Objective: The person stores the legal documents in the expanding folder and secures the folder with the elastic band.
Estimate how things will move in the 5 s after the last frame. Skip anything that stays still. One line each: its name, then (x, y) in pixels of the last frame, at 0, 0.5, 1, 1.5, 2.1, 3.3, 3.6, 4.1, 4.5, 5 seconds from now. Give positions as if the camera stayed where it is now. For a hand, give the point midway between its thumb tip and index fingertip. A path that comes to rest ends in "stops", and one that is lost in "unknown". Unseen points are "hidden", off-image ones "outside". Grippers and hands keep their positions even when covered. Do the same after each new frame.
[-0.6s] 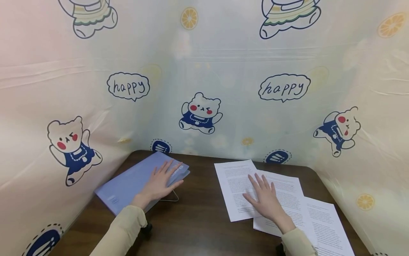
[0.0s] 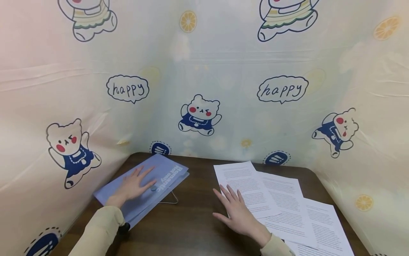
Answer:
blue expanding folder: (141, 188) (141, 188) (141, 190) (143, 191) (146, 193) (152, 197) (155, 197) (162, 198) (163, 199) (166, 201)
left hand: (148, 174) (137, 184) (134, 188) (137, 190) (143, 193) (149, 198) (153, 198) (160, 198) (161, 199) (165, 202)
right hand: (207, 202) (192, 216) (184, 224) (184, 225) (182, 226) (180, 221) (179, 222) (178, 227) (179, 226) (183, 225)

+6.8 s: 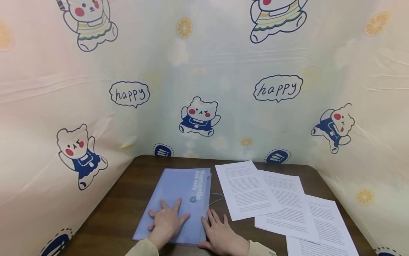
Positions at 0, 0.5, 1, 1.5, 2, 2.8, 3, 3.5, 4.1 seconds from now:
left hand: (179, 207) (197, 185) (206, 187) (202, 185) (199, 181) (191, 176) (186, 172) (179, 169) (171, 166)

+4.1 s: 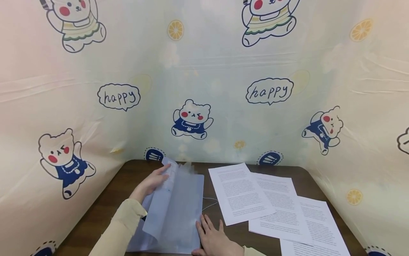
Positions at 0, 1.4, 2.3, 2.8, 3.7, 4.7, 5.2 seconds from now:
printed white paper sheet: (240, 193) (240, 193) (240, 193) (239, 193) (235, 190) (235, 178) (225, 183)
left hand: (163, 170) (153, 170) stops
right hand: (187, 237) (211, 203) (255, 192) (255, 199) (253, 195) (255, 187) (246, 191)

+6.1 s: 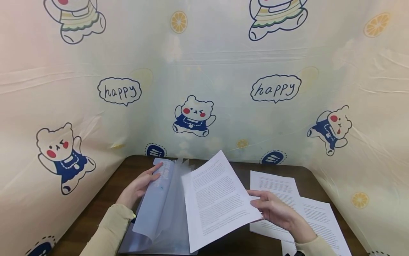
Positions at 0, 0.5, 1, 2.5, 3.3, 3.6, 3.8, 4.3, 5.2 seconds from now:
printed white paper sheet: (217, 201) (208, 199) (201, 201) (194, 197) (188, 199) (183, 199) (182, 199) (182, 199) (182, 204)
right hand: (239, 199) (230, 199) (223, 200) (217, 198) (205, 203) (196, 204) (191, 206) (191, 207) (220, 194)

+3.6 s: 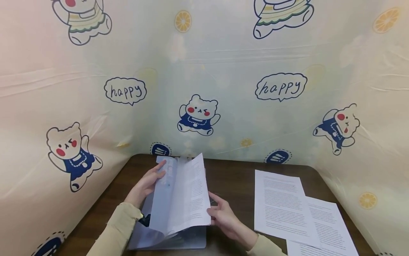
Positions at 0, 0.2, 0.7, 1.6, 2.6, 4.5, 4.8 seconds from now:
printed white paper sheet: (188, 197) (186, 197) (186, 197) (182, 204) stops
printed white paper sheet: (284, 206) (284, 206) (284, 206) (284, 206) (284, 206) (275, 209) (267, 203)
right hand: (200, 202) (195, 204) (195, 206) (225, 193) (282, 194) (296, 208) (291, 204)

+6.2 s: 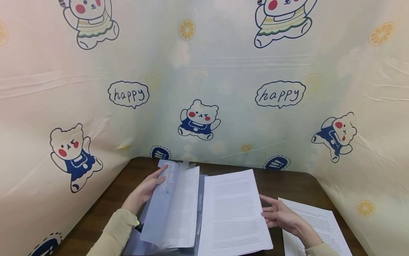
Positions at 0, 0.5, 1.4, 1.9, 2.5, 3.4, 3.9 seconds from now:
printed white paper sheet: (233, 213) (225, 210) (235, 217) (224, 209) (209, 211) (202, 213) (198, 221)
right hand: (254, 204) (245, 198) (252, 203) (242, 197) (227, 200) (205, 204) (197, 207)

